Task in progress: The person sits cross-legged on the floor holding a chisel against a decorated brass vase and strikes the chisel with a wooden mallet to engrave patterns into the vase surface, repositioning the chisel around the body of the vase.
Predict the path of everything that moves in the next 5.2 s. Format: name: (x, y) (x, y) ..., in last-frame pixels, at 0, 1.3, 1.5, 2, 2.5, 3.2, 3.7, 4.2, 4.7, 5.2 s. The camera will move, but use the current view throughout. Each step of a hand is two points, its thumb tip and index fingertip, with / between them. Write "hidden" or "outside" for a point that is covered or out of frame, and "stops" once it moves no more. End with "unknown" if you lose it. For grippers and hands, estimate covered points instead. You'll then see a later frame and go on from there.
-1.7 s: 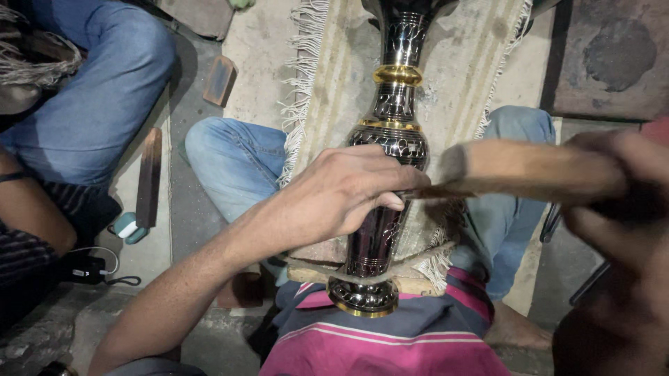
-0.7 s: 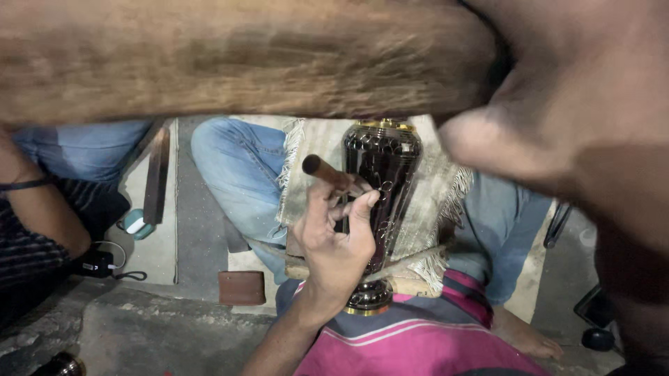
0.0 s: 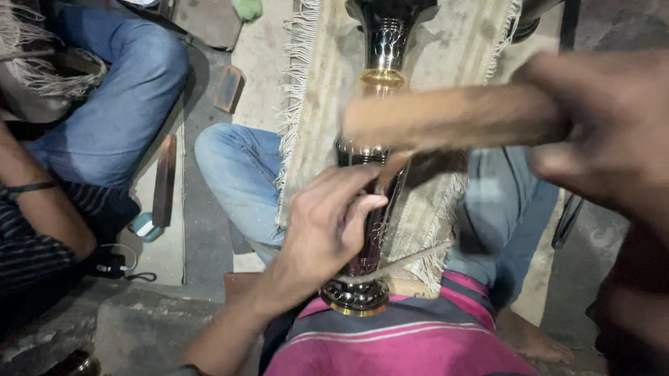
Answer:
wooden mallet stick: (470, 117) (589, 253) (598, 266) (537, 186) (496, 135) (355, 147) (501, 55) (483, 143) (410, 118) (488, 121)
wooden-handled chisel: (389, 172) (453, 219) (449, 222) (435, 192) (339, 169) (340, 190) (361, 167) (423, 180) (296, 36) (346, 91)
black and gold engraved brass vase: (374, 157) (374, 157) (374, 157) (374, 157) (374, 157) (374, 157) (374, 157) (374, 157) (367, 157) (364, 148)
left hand: (376, 194)/(375, 166) (392, 202)/(430, 199) (386, 193)/(440, 201) (386, 207)/(409, 187) (361, 193)/(346, 167) (352, 199)/(340, 186) (370, 193)/(358, 166) (379, 205)/(400, 173) (344, 75)/(322, 51) (366, 149)/(359, 118)
right hand: (541, 142)/(515, 71) (529, 212)/(585, 205) (517, 208)/(578, 201) (521, 196)/(541, 173) (518, 172)/(531, 149) (417, 165)/(405, 73) (525, 141)/(504, 81) (518, 163)/(536, 139) (396, 177)/(403, 147) (421, 165)/(444, 135)

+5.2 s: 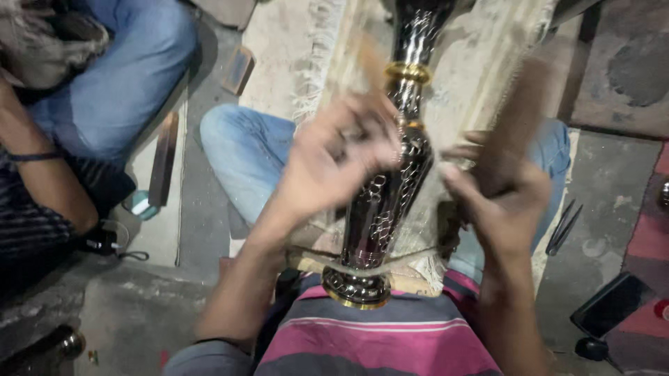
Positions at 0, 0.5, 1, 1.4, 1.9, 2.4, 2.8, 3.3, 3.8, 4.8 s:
wooden mallet stick: (514, 125) (583, 183) (554, 241) (561, 163) (435, 95) (274, 56) (353, 116) (510, 141) (585, 193) (627, 147)
wooden-handled chisel: (376, 81) (469, 193) (467, 217) (436, 169) (365, 152) (342, 163) (375, 164) (437, 172) (474, 196) (440, 157)
left hand: (391, 143)/(386, 111) (397, 185)/(444, 178) (411, 190)/(456, 190) (406, 187)/(424, 154) (378, 178)/(366, 158) (377, 177)/(357, 163) (384, 178)/(375, 168) (404, 191)/(418, 159) (396, 182)/(453, 177) (409, 179)/(421, 151)
right hand: (441, 164)/(466, 135) (503, 195)/(532, 179) (531, 200)/(569, 192) (535, 182)/(544, 165) (560, 132)/(541, 87) (476, 124)/(445, 58) (505, 134)/(463, 73) (551, 172)/(559, 125) (545, 182)/(583, 179) (535, 167)/(566, 144)

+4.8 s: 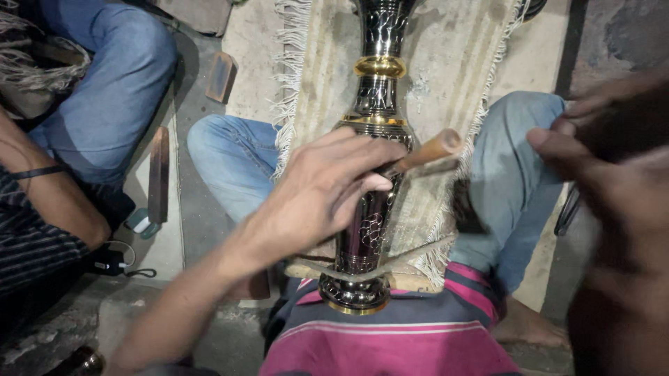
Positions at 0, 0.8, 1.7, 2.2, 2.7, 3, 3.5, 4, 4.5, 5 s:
wooden mallet stick: (625, 123) (295, 55) (348, 112) (591, 52) (604, 191) (555, 231) (651, 98) (365, 83) (276, 83) (501, 59)
wooden-handled chisel: (420, 157) (329, 160) (360, 166) (392, 137) (467, 201) (464, 212) (431, 155) (365, 146) (350, 157) (361, 131)
left hand: (389, 183)/(399, 151) (359, 179)/(342, 168) (364, 180)/(355, 159) (385, 173)/(386, 133) (411, 181)/(459, 177) (413, 186)/(457, 181) (389, 175)/(409, 146) (361, 170)/(357, 146) (366, 172)/(354, 168) (373, 164)/(365, 130)
right hand: (527, 153)/(559, 126) (483, 109)/(470, 50) (471, 127)/(449, 50) (499, 115)/(532, 40) (561, 166)/(612, 163) (535, 179)/(571, 176) (553, 157)/(563, 109) (490, 81)/(476, 13) (438, 115)/(400, 16) (441, 117)/(471, 56)

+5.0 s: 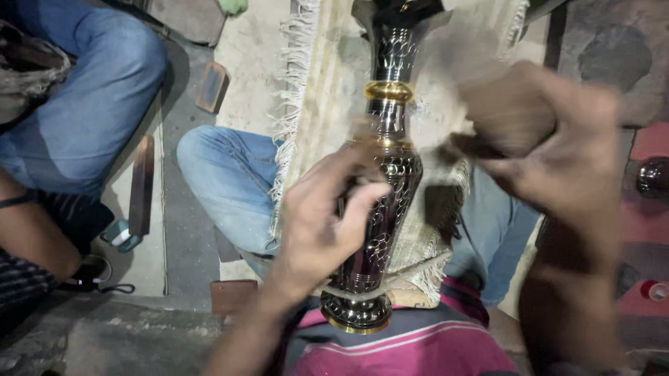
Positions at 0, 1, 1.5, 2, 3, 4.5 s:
wooden mallet stick: (500, 96) (606, 235) (610, 233) (608, 263) (329, 28) (634, 88)
wooden-handled chisel: (366, 155) (474, 213) (475, 215) (471, 236) (359, 159) (419, 160)
left hand: (377, 186)/(369, 154) (402, 193)/(457, 195) (406, 185)/(459, 188) (413, 192)/(457, 201) (369, 185)/(361, 167) (392, 194)/(400, 159)
right hand: (444, 146)/(473, 92) (552, 206)/(588, 211) (540, 216)/(561, 212) (558, 217)/(611, 217) (506, 124)/(486, 71) (569, 158)/(571, 100)

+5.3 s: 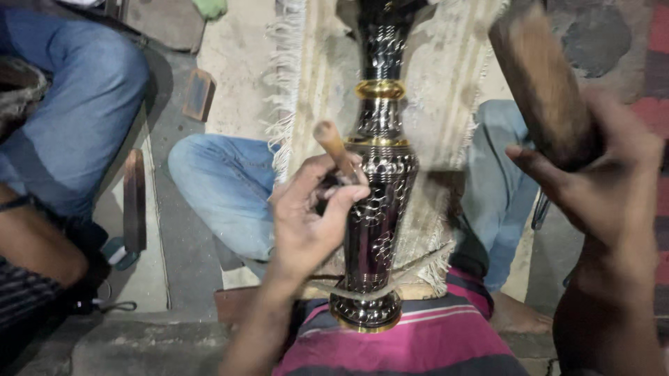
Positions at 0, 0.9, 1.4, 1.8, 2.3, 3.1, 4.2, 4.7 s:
wooden mallet stick: (544, 89) (324, 94) (360, 58) (519, 85) (592, 136) (419, 89) (567, 136) (554, 186)
wooden-handled chisel: (340, 155) (327, 163) (330, 159) (390, 153) (377, 150) (355, 178) (441, 175) (442, 175)
left hand: (362, 185)/(354, 158) (363, 183)/(348, 177) (366, 180)/(348, 166) (377, 182)/(377, 156) (376, 179)/(379, 150) (380, 194)/(360, 178) (404, 199)/(421, 168) (403, 195)/(428, 161)
right hand: (515, 151)/(555, 103) (397, 79)/(368, 29) (444, 45)/outside (575, 94)/(598, 44) (594, 174)/(642, 132) (511, 101)/(456, 9) (552, 154)/(589, 100) (527, 200)/(567, 172)

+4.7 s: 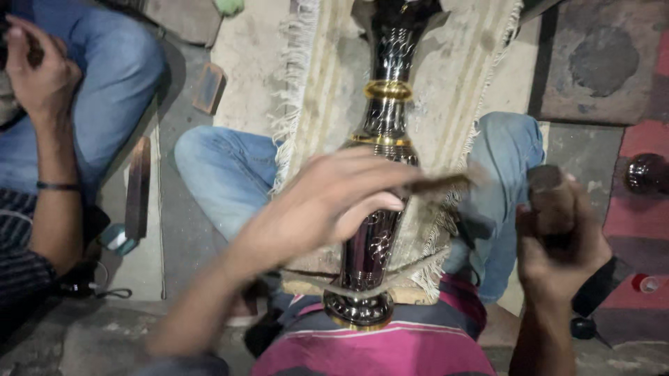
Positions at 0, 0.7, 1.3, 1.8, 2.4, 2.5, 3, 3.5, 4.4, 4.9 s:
wooden mallet stick: (551, 204) (320, 145) (450, 138) (437, 155) (539, 153) (534, 152) (457, 137) (389, 104) (606, 89) (556, 224)
wooden-handled chisel: (439, 185) (348, 188) (268, 75) (272, 50) (228, 127) (317, 164) (319, 189) (322, 192) (400, 195) (447, 232)
left hand: (401, 202)/(426, 171) (367, 193)/(349, 187) (310, 90)/(285, 75) (316, 60)/(292, 44) (277, 167)/(250, 125) (347, 196)/(328, 165) (354, 207)/(331, 193) (358, 208)/(328, 191) (381, 226)/(384, 193) (374, 230)/(426, 220)
right hand: (524, 216)/(564, 190) (429, 98)/(327, 42) (407, 181)/(428, 137) (403, 191)/(413, 141) (459, 168)/(486, 131) (449, 165)/(482, 133) (484, 169)/(468, 107) (484, 124)/(391, 5) (515, 160)/(531, 138) (510, 207)/(557, 196)

